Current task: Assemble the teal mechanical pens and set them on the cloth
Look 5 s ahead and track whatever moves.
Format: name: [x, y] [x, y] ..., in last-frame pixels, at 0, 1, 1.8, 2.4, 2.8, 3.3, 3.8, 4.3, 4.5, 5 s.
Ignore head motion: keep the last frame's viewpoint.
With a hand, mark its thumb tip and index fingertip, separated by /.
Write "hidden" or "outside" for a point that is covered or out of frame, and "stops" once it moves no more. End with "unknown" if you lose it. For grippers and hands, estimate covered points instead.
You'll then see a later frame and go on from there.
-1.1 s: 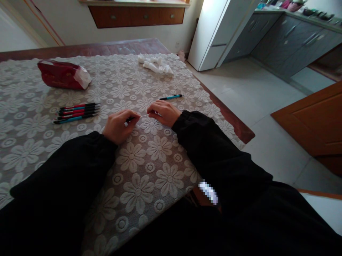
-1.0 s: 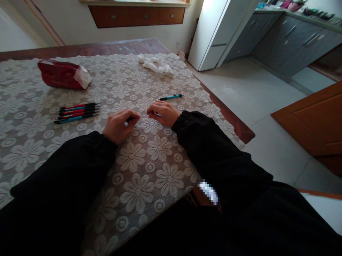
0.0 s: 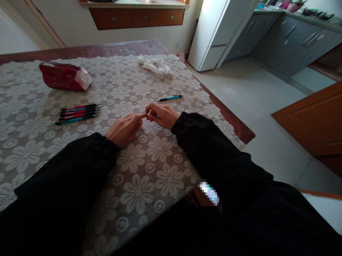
teal pen with black grip: [152, 114] [147, 118] [159, 116] [161, 116] [150, 119] [148, 121] [147, 120] stops
left hand: [141, 124]/[147, 117] [145, 125]/[142, 121] [142, 122]/[140, 121] [142, 123]/[141, 121] [142, 124]/[141, 122] [143, 125]/[142, 124] [135, 126]/[142, 118] [139, 121]/[140, 115] [141, 121]/[139, 119] [141, 124]/[143, 120]
right hand: [147, 117]/[145, 115] [141, 123]/[136, 117] [155, 123]/[152, 118] [157, 121]/[157, 119] [147, 123]/[146, 122] [147, 124]/[145, 123] [147, 122]/[145, 121] stops

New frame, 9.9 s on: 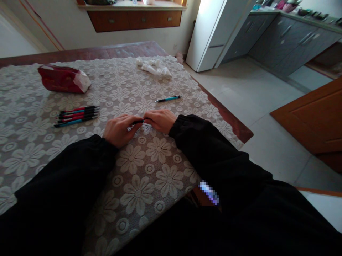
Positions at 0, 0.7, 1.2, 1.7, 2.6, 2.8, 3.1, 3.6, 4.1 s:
left hand: [141, 124]/[142, 121] [141, 124]/[141, 120] [139, 122]/[141, 121] [139, 122]/[140, 119] [136, 117]/[137, 120] [135, 118]/[134, 123] stops

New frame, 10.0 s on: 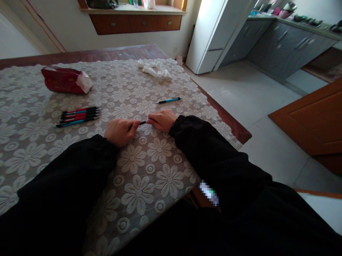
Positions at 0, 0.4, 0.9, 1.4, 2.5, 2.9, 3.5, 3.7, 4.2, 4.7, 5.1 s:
teal pen with black grip: [145, 122] [145, 122] [146, 122] [146, 121] [148, 122] [148, 121] [146, 120] [153, 110] [167, 103] stops
teal pen with black grip: [77, 122] [77, 122] [77, 122] [77, 122] [77, 122] [77, 122] [77, 122] [77, 122] [77, 122] [88, 119] [95, 117]
left hand: [139, 122]/[133, 131] [139, 123]/[133, 132] [138, 123]/[135, 128] [138, 121]/[136, 126] [140, 124]/[137, 122] [139, 123]/[136, 124] [138, 122]/[137, 121] [137, 122]/[137, 118] [137, 122]/[138, 121] unknown
right hand: [146, 122]/[150, 123] [146, 121]/[150, 123] [146, 122]/[150, 123] [146, 123]/[150, 122] [147, 124]/[149, 122] [146, 124]/[150, 122] [148, 122]/[147, 121] [157, 111]/[154, 111] [167, 104]/[164, 100] [169, 103]/[163, 100] [169, 102]/[164, 97]

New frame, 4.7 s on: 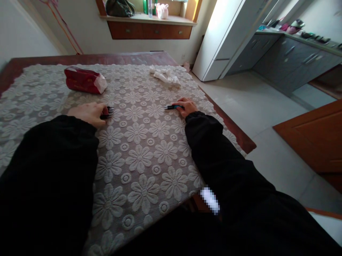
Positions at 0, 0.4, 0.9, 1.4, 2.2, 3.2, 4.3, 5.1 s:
teal pen with black grip: [101, 117] [107, 116] [149, 111] [153, 125] [152, 126] [151, 123] [141, 117] [145, 121]
right hand: [176, 108]/[171, 104] [177, 107]/[172, 101] [156, 120]/[152, 114] [154, 127]/[156, 127] [153, 127]/[155, 127] [157, 124]/[152, 124] [159, 120]/[158, 122] [157, 124]/[157, 125]

